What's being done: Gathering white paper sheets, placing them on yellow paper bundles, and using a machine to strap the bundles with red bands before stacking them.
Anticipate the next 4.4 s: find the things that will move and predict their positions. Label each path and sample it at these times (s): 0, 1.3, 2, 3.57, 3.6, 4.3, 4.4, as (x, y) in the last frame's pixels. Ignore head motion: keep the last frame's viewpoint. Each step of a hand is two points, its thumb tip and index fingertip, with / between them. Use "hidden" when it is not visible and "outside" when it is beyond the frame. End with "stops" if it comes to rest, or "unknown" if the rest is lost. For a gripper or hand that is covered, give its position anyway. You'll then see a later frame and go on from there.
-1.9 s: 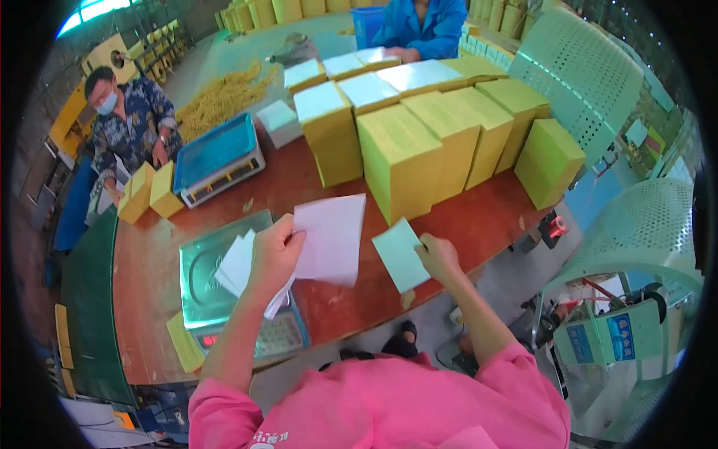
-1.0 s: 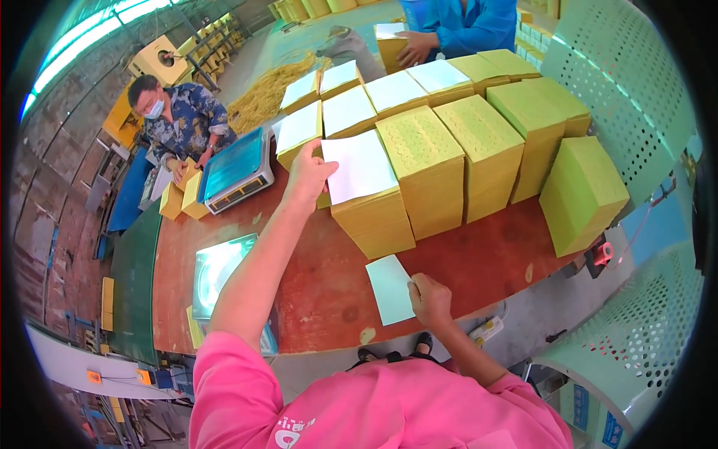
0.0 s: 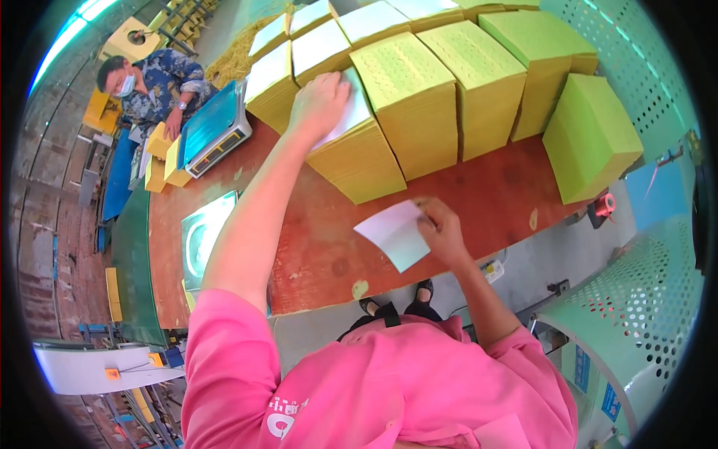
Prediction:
yellow paper bundle: (353, 152) (404, 384) (485, 439) stops
white paper sheet: (396, 233) (421, 423) outside hidden hidden hidden hidden
left hand: (348, 85)/(341, 78) (379, 360)/(409, 334) (487, 428)/(503, 412) (480, 424)/(490, 410) (481, 425)/(490, 410) (489, 415)/(492, 413) (493, 415)/(496, 415)
right hand: (423, 222)/(417, 213) (431, 429)/(440, 418) outside outside outside outside outside

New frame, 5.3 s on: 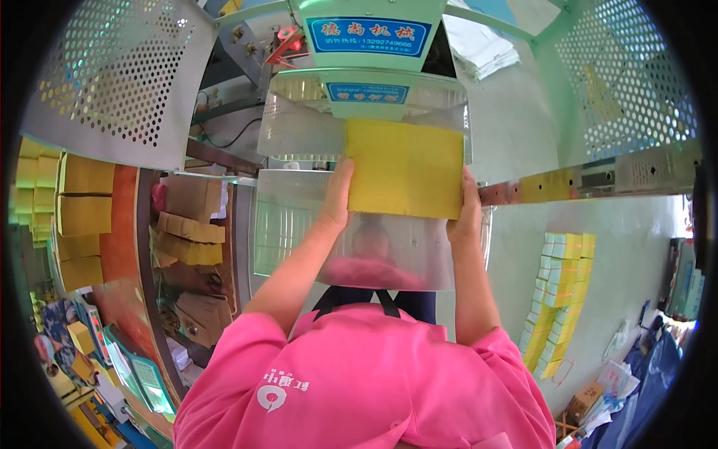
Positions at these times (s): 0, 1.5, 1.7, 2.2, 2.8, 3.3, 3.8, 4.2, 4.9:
yellow paper bundle: (404, 168) (417, 159) (420, 159) (387, 239) (383, 244) (381, 240) (375, 252) (446, 301) (531, 373)
left hand: (350, 160)/(362, 150) (369, 150)/(378, 145) (369, 152)/(378, 147) (337, 239)/(342, 229) (312, 235)/(314, 235) (317, 216)/(346, 217) (358, 238)/(372, 222) (421, 280)/(426, 270) (540, 335)/(535, 338)
right hand: (469, 174)/(456, 160) (460, 163)/(447, 159) (459, 165)/(448, 160) (438, 242)/(437, 234) (445, 238)/(443, 230) (445, 224)/(434, 223) (435, 237)/(433, 219) (486, 300)/(483, 284) (534, 382)/(530, 375)

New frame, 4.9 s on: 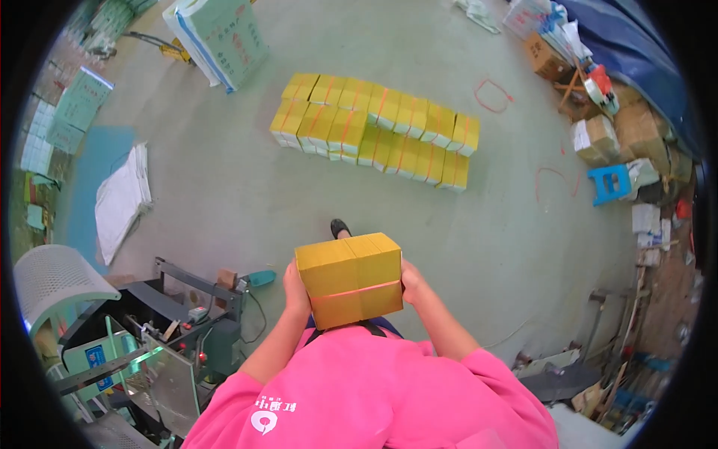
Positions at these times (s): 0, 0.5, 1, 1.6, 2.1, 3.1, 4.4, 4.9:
yellow paper bundle: (350, 280) (377, 180) (387, 150) (381, 142) (384, 139) hidden hidden hidden
left hand: (296, 258)/(308, 257) (338, 182)/(351, 184) (365, 168)/(370, 168) (362, 160)/(371, 164) (338, 195)/(335, 205) (439, 322)/(444, 315) outside outside
right hand: (391, 254)/(379, 256) (404, 161)/(399, 174) (385, 129)/(392, 140) (396, 139)/(399, 145) (406, 190)/(406, 187) (329, 289)/(324, 287) outside outside

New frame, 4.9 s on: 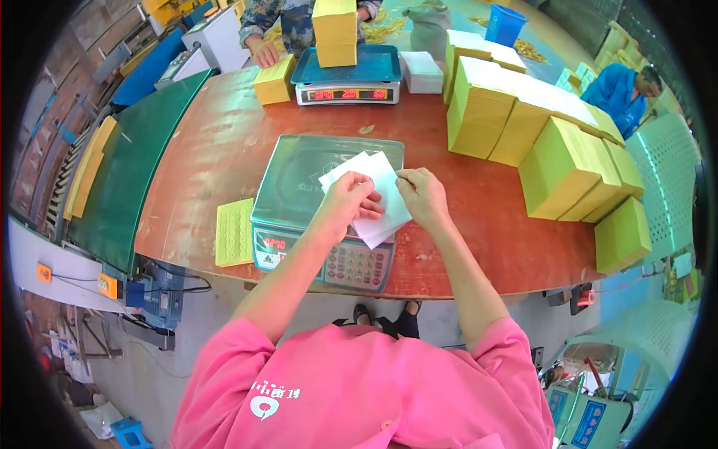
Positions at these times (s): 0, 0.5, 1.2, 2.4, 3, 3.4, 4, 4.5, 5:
small pile of white sheets: (368, 198) (366, 198) (366, 200) (368, 196) (366, 196) (367, 196) (367, 197) (364, 200) (426, 176)
white paper sheet: hidden hidden hidden (367, 190) (365, 192) (366, 192) (369, 193) (354, 192) (390, 172)
white paper sheet: hidden hidden hidden (377, 181) (371, 175) (372, 175) (381, 187) (377, 183) (429, 184)
left hand: (370, 182)/(372, 184) (362, 174)/(361, 184) (361, 178)/(367, 187) (360, 182)/(361, 183) (362, 176)/(362, 179) (365, 175)/(361, 180) (360, 183)/(362, 185) (358, 190)/(358, 186) (369, 185)/(354, 113)
right hand: (400, 182)/(400, 175) (380, 177)/(367, 176) (382, 184)/(377, 173) (383, 182)/(375, 169) (382, 188)/(374, 175) (381, 188)/(374, 175) (386, 175)/(383, 167) (382, 181)/(390, 184) (454, 191)/(463, 198)

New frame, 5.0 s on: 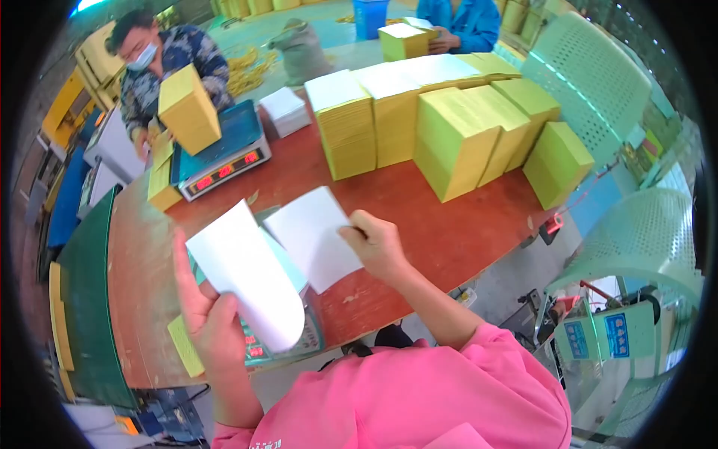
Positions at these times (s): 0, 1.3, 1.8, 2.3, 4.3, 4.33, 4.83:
yellow paper bundle: (453, 144) (453, 144) (453, 144) (453, 144) (447, 155) (447, 157) (449, 275)
white paper sheet: (247, 273) (432, 115) (433, 114) (430, 116) (443, 124) (445, 127) (464, 255)
white paper sheet: (315, 238) (452, 236) (452, 235) (453, 234) (454, 211) (454, 213) (464, 316)
left hand: (232, 297)/(194, 236) (417, 109)/(412, 108) (417, 110)/(404, 101) (423, 99)/(407, 89) (449, 113)/(440, 109) (449, 115)/(441, 110) (465, 248)/(478, 228)
right hand: (343, 232)/(355, 234) (467, 230)/(467, 225) (466, 230)/(467, 224) (467, 229)/(468, 225) (472, 204)/(472, 201) (473, 206)/(473, 202) (462, 301)/(455, 296)

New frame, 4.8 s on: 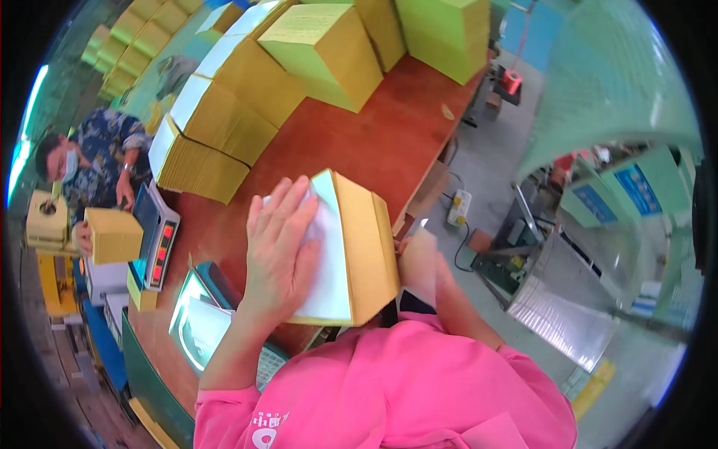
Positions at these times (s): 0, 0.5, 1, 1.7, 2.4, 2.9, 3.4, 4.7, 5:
yellow paper bundle: (348, 249) (461, 311) (583, 328) (563, 322) (574, 326) (571, 328) (573, 326) (614, 278) (617, 285)
white paper sheet: (311, 249) (420, 283) (559, 310) (547, 295) (560, 302) hidden hidden hidden hidden
white paper sheet: (418, 264) (496, 335) (596, 351) (584, 327) (598, 328) hidden hidden hidden hidden
left hand: (310, 239)/(314, 204) (427, 277)/(439, 247) (564, 308)/(571, 288) (539, 303)/(538, 292) (547, 308)/(544, 296) (536, 312)/(531, 305) (547, 304)/(549, 303) (607, 264)/(602, 251) (609, 271)/(605, 256)
right hand: (406, 249)/(397, 247) (507, 334)/(503, 320) (603, 346)/(601, 335) (586, 329)/(587, 318) (605, 329)/(597, 320) (605, 327)/(600, 317) (603, 328)/(596, 319) (627, 291)/(621, 282) (627, 303)/(625, 288)

